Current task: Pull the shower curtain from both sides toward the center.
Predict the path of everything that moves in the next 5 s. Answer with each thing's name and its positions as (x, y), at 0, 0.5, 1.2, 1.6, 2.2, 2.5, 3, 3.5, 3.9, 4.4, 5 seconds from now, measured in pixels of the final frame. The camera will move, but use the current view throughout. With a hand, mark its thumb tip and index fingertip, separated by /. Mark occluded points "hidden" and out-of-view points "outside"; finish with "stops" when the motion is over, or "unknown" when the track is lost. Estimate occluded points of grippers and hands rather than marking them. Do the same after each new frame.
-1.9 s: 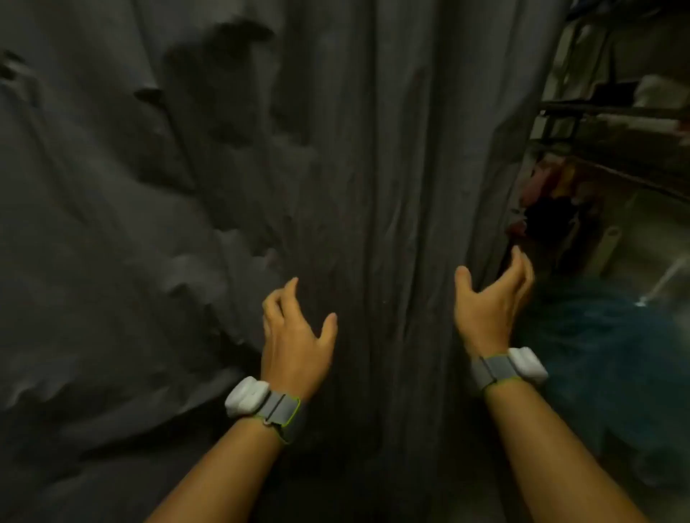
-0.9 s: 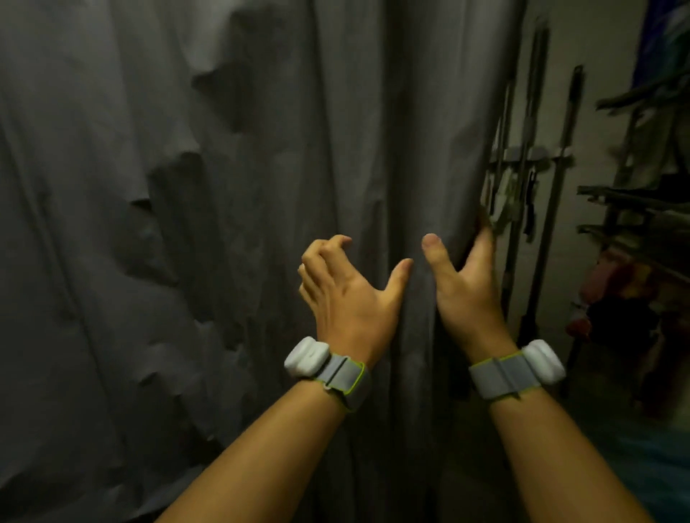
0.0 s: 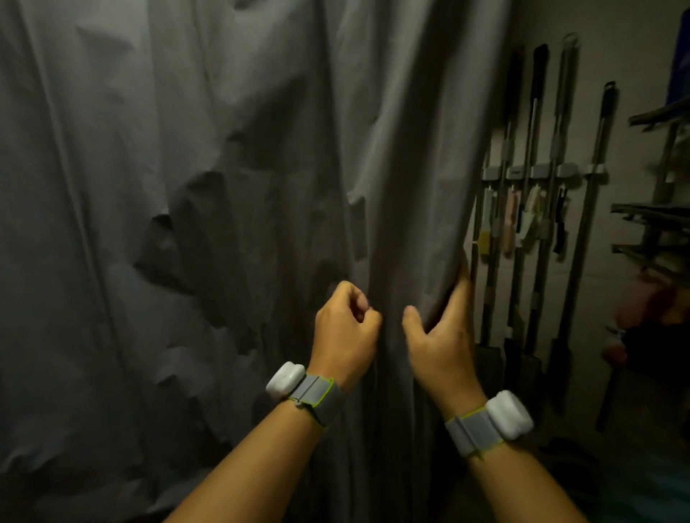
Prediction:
gray shower curtain: (237, 270) (230, 225) (190, 211) (184, 244) (132, 271) (127, 267) (140, 249) (162, 236) (126, 231) (134, 239) (40, 260)
left hand: (370, 310)/(363, 311) (365, 83)/(320, 43) (364, 65)/(309, 59) (339, 187)/(338, 176) (329, 309)/(302, 311) (275, 230)/(214, 226) (267, 211)/(228, 212) (292, 216)/(251, 207) (259, 195)/(223, 193) (260, 234)/(252, 229) (245, 277)/(254, 256)
right hand: (409, 303)/(449, 256) (413, 112)/(448, 79) (366, 111)/(368, 107) (355, 207)/(368, 162) (344, 243)/(351, 227) (330, 251)/(327, 243) (341, 249)/(339, 237) (330, 240)/(334, 222) (296, 215)/(295, 206) (323, 229)/(346, 184) (213, 230)/(233, 254)

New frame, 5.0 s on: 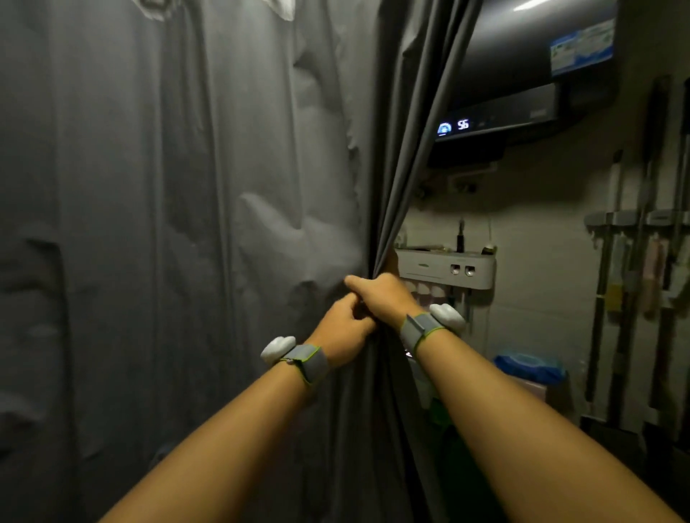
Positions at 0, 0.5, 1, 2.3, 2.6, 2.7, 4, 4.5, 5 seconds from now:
gray shower curtain: (210, 291) (84, 277) (102, 268) (22, 324) (14, 307) (22, 286) outside outside outside
left hand: (371, 323)/(379, 302) (216, 241)/(170, 222) (225, 271)/(218, 273) (241, 301)/(224, 292) (210, 245)/(194, 247) (214, 244)/(197, 244) outside outside outside
right hand: (347, 275)/(358, 298) (271, 281)/(271, 289) (251, 282)/(248, 293) (209, 336)/(201, 324) (220, 231)/(226, 195) (217, 187)/(252, 157) outside (61, 14)/outside (77, 4)/outside

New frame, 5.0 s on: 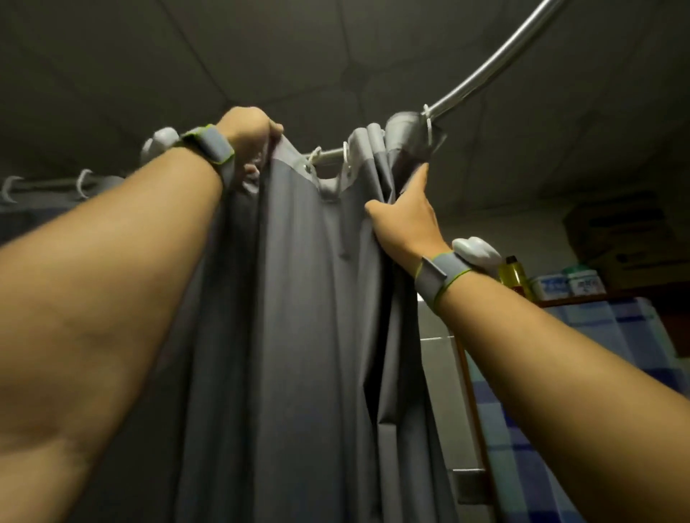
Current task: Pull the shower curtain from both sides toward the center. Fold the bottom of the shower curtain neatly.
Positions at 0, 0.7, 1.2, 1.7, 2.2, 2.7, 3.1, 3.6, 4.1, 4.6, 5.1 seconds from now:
gray shower curtain: (296, 388) (58, 452) outside outside outside outside outside outside outside hidden outside
left hand: (284, 135)/(278, 139) (12, 220)/(30, 230) outside outside outside outside outside unknown
right hand: (375, 205)/(429, 161) (144, 224)/(165, 190) (2, 235)/(61, 213) outside outside outside outside outside unknown

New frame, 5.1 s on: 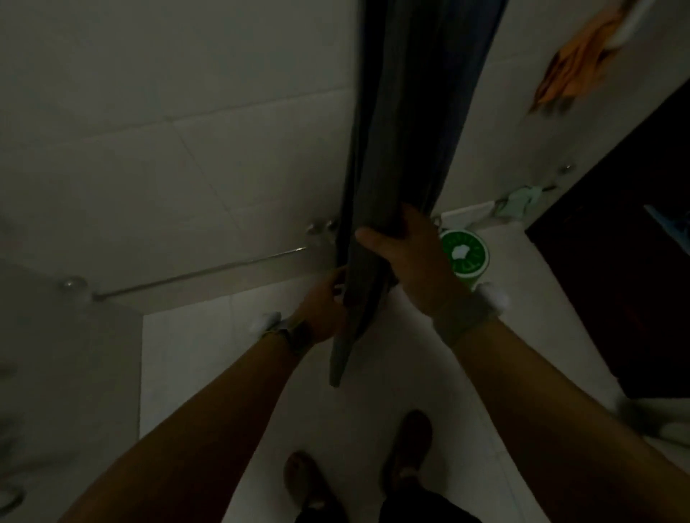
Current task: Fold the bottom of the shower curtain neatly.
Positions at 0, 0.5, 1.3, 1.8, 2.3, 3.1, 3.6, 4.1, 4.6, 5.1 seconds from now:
gray shower curtain: (410, 97) outside outside outside (411, 170) (395, 236) (359, 244) (369, 228) (376, 242) (387, 240)
left hand: (348, 307)/(352, 268) outside (507, 31)/(501, 14) (465, 123)/(450, 104) (391, 262)/(381, 250) (344, 290)/(344, 287) (306, 285)/(302, 284) (319, 297)/(316, 293) (340, 298)/(340, 294) (348, 314)/(354, 311)
right hand: (353, 228)/(367, 206) outside outside (468, 159)/(467, 124) (380, 271)/(400, 249) (372, 330)/(370, 329) (389, 284)/(396, 272) (366, 303)/(363, 290) (349, 295)/(360, 274) (362, 291)/(366, 282)

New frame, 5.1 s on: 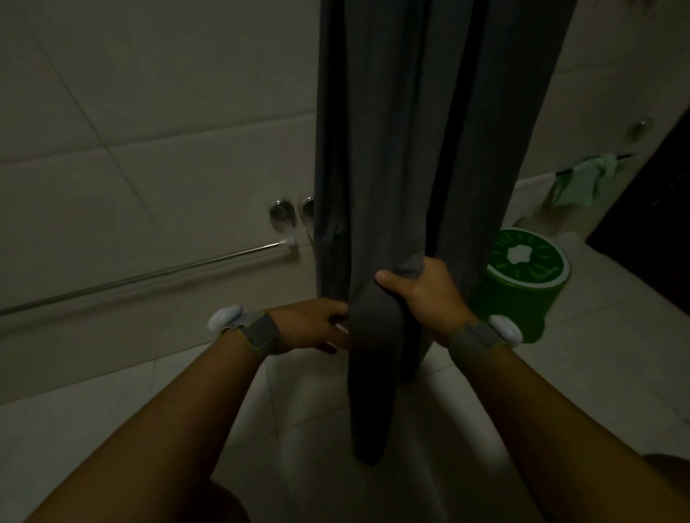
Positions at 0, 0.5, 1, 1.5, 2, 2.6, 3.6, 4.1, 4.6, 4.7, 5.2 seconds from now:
gray shower curtain: (420, 140) (423, 148) (430, 153) (426, 150) (405, 142) (391, 149) (406, 144) (396, 177) (397, 187) (386, 186) (326, 168)
left hand: (349, 336)/(362, 327) (387, 205)/(394, 207) (413, 263)/(416, 245) (372, 230)/(390, 228) (343, 230)/(360, 224) (359, 286)/(362, 264) (380, 229)/(377, 209) (396, 279)/(385, 251) (348, 266)/(347, 250) (339, 284)/(345, 260) (271, 322)/(285, 294)
right hand: (377, 271)/(382, 255) (394, 308)/(393, 286) (422, 302)/(429, 273) (399, 273)/(402, 250) (408, 244)/(457, 193) (416, 229)/(427, 200) (380, 269)/(387, 246) (361, 373)/(364, 359) (400, 360)/(408, 334) (411, 298)/(428, 261) (416, 189)/(482, 146)

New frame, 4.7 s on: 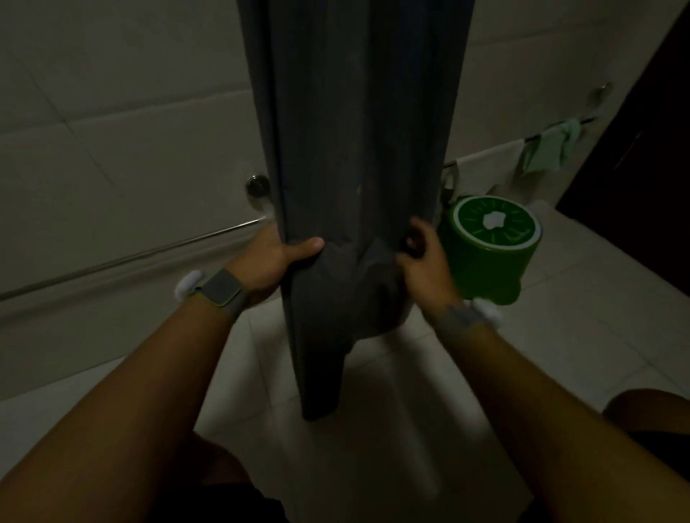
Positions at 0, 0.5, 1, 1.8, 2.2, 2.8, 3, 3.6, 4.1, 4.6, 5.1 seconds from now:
gray shower curtain: (361, 146) (300, 124) (327, 98) (321, 122) (319, 142) (372, 47) (359, 13) outside (366, 105) (364, 145) (363, 178)
left hand: (322, 246)/(326, 222) (257, 277)/(269, 259) (315, 242)/(316, 216) (258, 285)/(251, 268) (282, 340)/(275, 330) (347, 298)/(352, 260) (348, 292)/(355, 258) (394, 262)/(389, 248) (375, 273)/(329, 249) (384, 283)/(377, 266) (358, 361)/(362, 364)
right hand: (393, 257)/(407, 221) (390, 143)/(452, 97) (327, 230)/(323, 222) (414, 205)/(413, 205) (371, 264)/(375, 253) (358, 244)/(354, 226) (359, 218)/(348, 213) (466, 180)/(398, 212) (395, 238)/(402, 231) (391, 273)/(391, 268) (395, 292)/(394, 288)

